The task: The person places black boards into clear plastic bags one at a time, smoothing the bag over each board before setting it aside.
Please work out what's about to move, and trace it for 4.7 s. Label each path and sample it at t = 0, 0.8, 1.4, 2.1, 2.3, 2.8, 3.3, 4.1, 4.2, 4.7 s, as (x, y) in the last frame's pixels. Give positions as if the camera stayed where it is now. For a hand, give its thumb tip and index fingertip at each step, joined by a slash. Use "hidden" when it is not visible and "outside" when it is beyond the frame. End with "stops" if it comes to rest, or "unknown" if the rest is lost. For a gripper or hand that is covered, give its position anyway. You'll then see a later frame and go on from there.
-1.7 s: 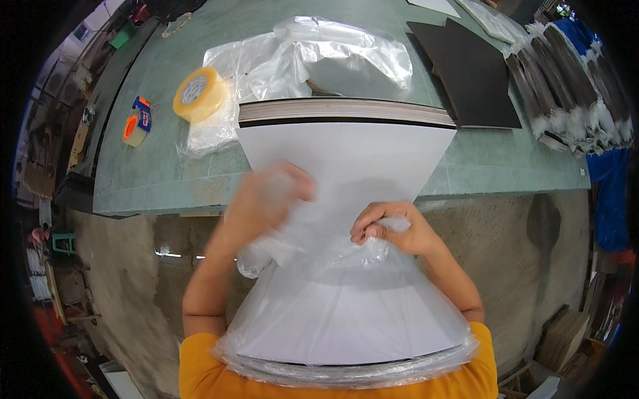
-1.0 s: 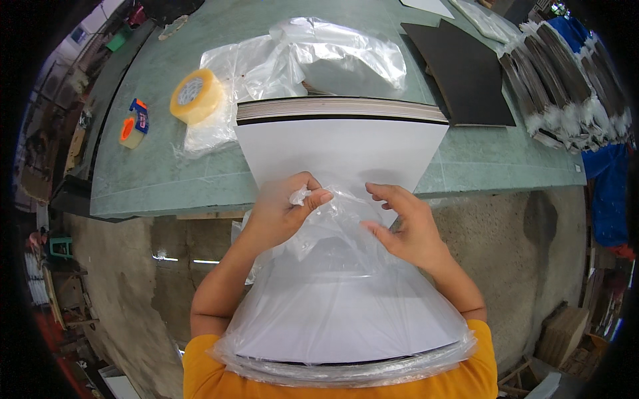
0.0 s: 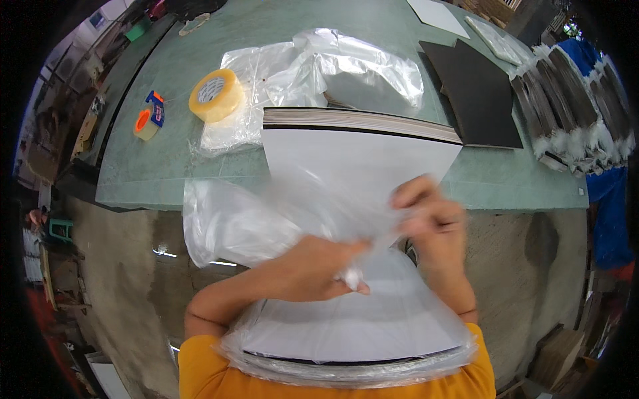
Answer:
black and white board: (359, 178) (359, 178) (356, 192) (355, 274) (358, 328) (352, 306) (347, 321) (361, 314) stops
clear plastic bag: (339, 214) (363, 239) (343, 165) (355, 273) (360, 328) (352, 309) (345, 324) (355, 320) stops
bunch of clear plastic bags: (235, 224) (247, 216) (245, 230) (241, 294) (242, 288) (259, 285) (243, 250) (344, 232) (332, 231) (334, 222)
left hand: (346, 250)/(345, 232) (290, 279)/(298, 268) (233, 142)/(237, 115) (281, 241)/(284, 251) (274, 324)/(279, 309) (294, 245)/(287, 237) (340, 268)/(335, 263) (324, 205)/(323, 191) (329, 210)/(326, 197) (387, 233)/(385, 207)
right hand: (404, 227)/(399, 206) (409, 257)/(420, 249) (462, 186)/(455, 144) (414, 254)/(410, 251) (425, 261)/(418, 260) (404, 246)/(402, 241) (366, 281)/(361, 266) (392, 273)/(392, 210) (427, 256)/(452, 170) (383, 212)/(385, 219)

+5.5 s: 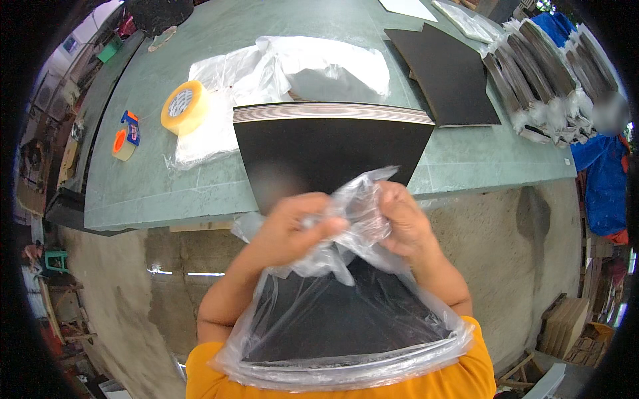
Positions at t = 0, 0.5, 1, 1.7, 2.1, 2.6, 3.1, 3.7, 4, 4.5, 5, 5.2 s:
black and white board: (332, 158) (332, 158) (332, 158) (332, 158) (332, 158) (332, 158) (335, 191) (333, 243) (338, 245) (335, 294) (337, 309) (335, 313)
clear plastic bag: (359, 209) (321, 235) (292, 189) (336, 261) (342, 232) (323, 237) (312, 165) (332, 252) (338, 247) (335, 296) (337, 311) (336, 316)
bunch of clear plastic bags: (300, 244) (266, 253) (223, 218) (260, 284) (220, 210) (224, 197) (240, 232) (204, 255) (206, 269) (234, 269) (218, 258) (273, 262)
left hand: (332, 223)/(324, 226) (255, 214)/(253, 209) (197, 174)/(191, 173) (272, 270)/(292, 263) (272, 263)/(271, 254) (271, 263)/(266, 259) (218, 163)/(229, 119) (227, 235)/(237, 217) (262, 246)/(266, 245) (271, 245)/(266, 236) (319, 247)/(318, 245) (306, 179)/(314, 183)
right hand: (389, 199)/(370, 201) (356, 218)/(361, 226) (369, 215)/(368, 225) (356, 270)/(337, 272) (402, 257)/(402, 238) (404, 226)/(400, 217) (440, 170)/(425, 121) (444, 239)/(425, 222) (380, 237)/(378, 234) (395, 223)/(394, 224) (343, 262)/(343, 249) (322, 253)/(321, 251)

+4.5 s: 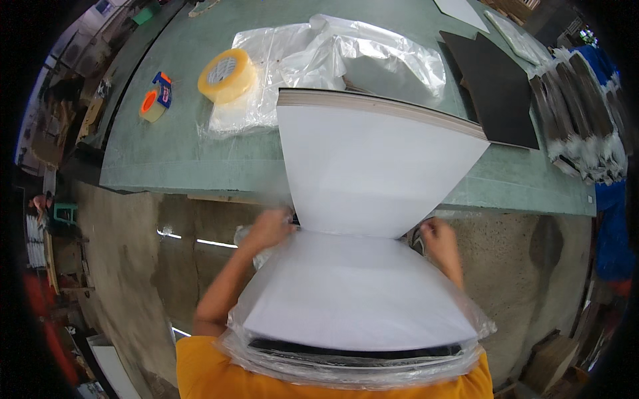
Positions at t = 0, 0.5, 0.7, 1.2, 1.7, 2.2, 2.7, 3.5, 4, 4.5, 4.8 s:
black and white board: (354, 289) (354, 305) (369, 318) stops
clear plastic bag: (354, 292) (354, 308) (368, 320) stops
clear plastic bag: hidden hidden hidden (373, 236) (375, 196) (354, 192) (350, 194) (339, 217) (355, 233) (373, 239) (383, 192)
bunch of clear plastic bags: (255, 247) (240, 234) (310, 252) (298, 251) (295, 248) (302, 237) (281, 244) (227, 193) (292, 211) (247, 201) (272, 219)
left hand: (299, 229)/(294, 219) (348, 240)/(347, 237) (361, 171)/(368, 177) (362, 214)/(355, 219) (350, 184)/(341, 185) (349, 142)/(332, 158) (336, 147)/(325, 154) (271, 203)/(277, 184) (336, 210)/(350, 195) (302, 258)/(294, 248) (266, 169)/(261, 159)
right hand: (425, 229)/(424, 229) (369, 258)/(368, 245) (357, 248)/(353, 246) (402, 213)/(401, 212) (390, 235)/(386, 232) (373, 288)/(370, 231) (381, 225)/(381, 218) (421, 231)/(413, 236) (375, 300)/(364, 295) (426, 276)/(431, 258) (483, 202)/(486, 183)

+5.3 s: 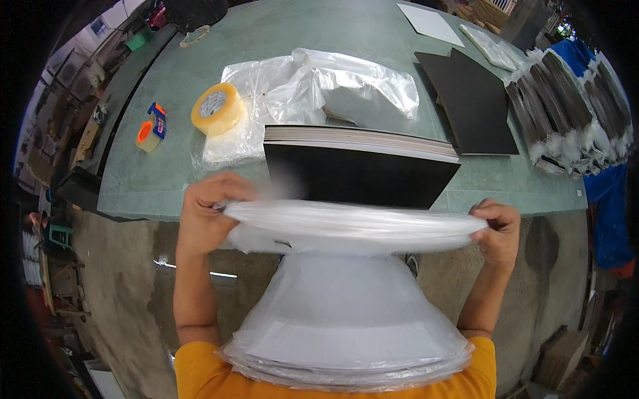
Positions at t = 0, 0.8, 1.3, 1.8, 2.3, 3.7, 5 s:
black and white board: (354, 229) (352, 296) (354, 323) stops
clear plastic bag: (354, 225) (352, 299) (354, 326) stops
clear plastic bag: hidden hidden hidden (346, 236) (347, 231) (322, 221) (354, 204)
bunch of clear plastic bags: (255, 241) (262, 245) (313, 262) (300, 259) (292, 261) (231, 237) (269, 247)
left hand: (246, 221)/(254, 179) (283, 322)/(306, 317) (380, 237)/(379, 202) (330, 233)/(329, 172) (331, 218)/(323, 199) (352, 276)/(347, 256) (255, 196)/(250, 183)
right hand: (472, 234)/(470, 217) (446, 301)/(416, 311) (348, 268)/(338, 251) (384, 229)/(379, 219) (384, 222)/(386, 229) (409, 270)/(408, 230) (450, 210)/(444, 197)

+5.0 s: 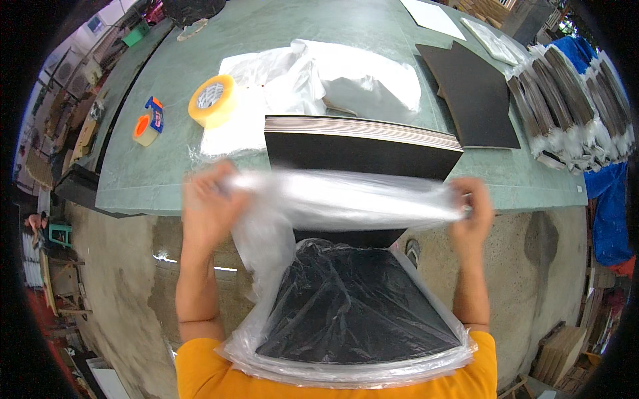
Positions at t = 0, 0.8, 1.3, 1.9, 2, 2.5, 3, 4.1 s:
black and white board: (359, 180) (349, 254) (346, 300) (352, 317) stops
clear plastic bag: (349, 198) (349, 256) (345, 302) (353, 320) stops
bunch of clear plastic bags: (265, 244) (232, 266) (243, 266) (341, 223) (325, 248) (317, 247) (326, 218) (364, 259)
left hand: (248, 193)/(242, 180) (273, 247)/(281, 247) (283, 328)/(302, 320) (351, 219)/(349, 168) (334, 221)/(330, 174) (331, 215)/(326, 193) (244, 198)/(243, 203) (309, 314)/(310, 306)
right hand: (449, 200)/(442, 187) (411, 246)/(407, 241) (453, 311)/(418, 316) (350, 253)/(346, 242) (363, 268)/(358, 256) (364, 243)/(366, 237) (405, 210)/(405, 228) (389, 276)/(396, 257)

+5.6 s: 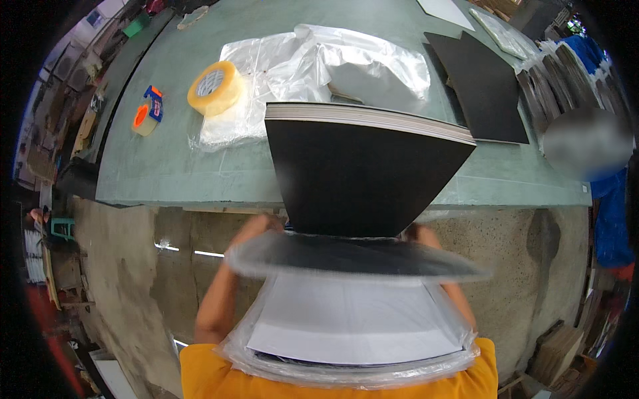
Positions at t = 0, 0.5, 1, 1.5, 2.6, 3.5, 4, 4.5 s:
black and white board: (354, 257) (353, 305) (349, 296) stops
bunch of clear plastic bags: (354, 259) (353, 307) (349, 299) stops
bunch of clear plastic bags: hidden (335, 57) (345, 59) (341, 37) (325, 210) (337, 224) (347, 234) (328, 207)
left hand: (281, 230)/(283, 226) (318, 270)/(324, 263) (356, 73)/(363, 61) (362, 16)/(346, 11) (285, 183)/(297, 175) (184, 209)/(184, 211) (283, 196)/(278, 200) (263, 188)/(258, 193)
right hand: (411, 236)/(410, 231) (365, 274)/(350, 268) (356, 262)/(342, 254) (355, 260)/(342, 252) (389, 234)/(368, 216) (475, 213)/(466, 215) (423, 207)/(414, 214) (435, 200)/(429, 211)

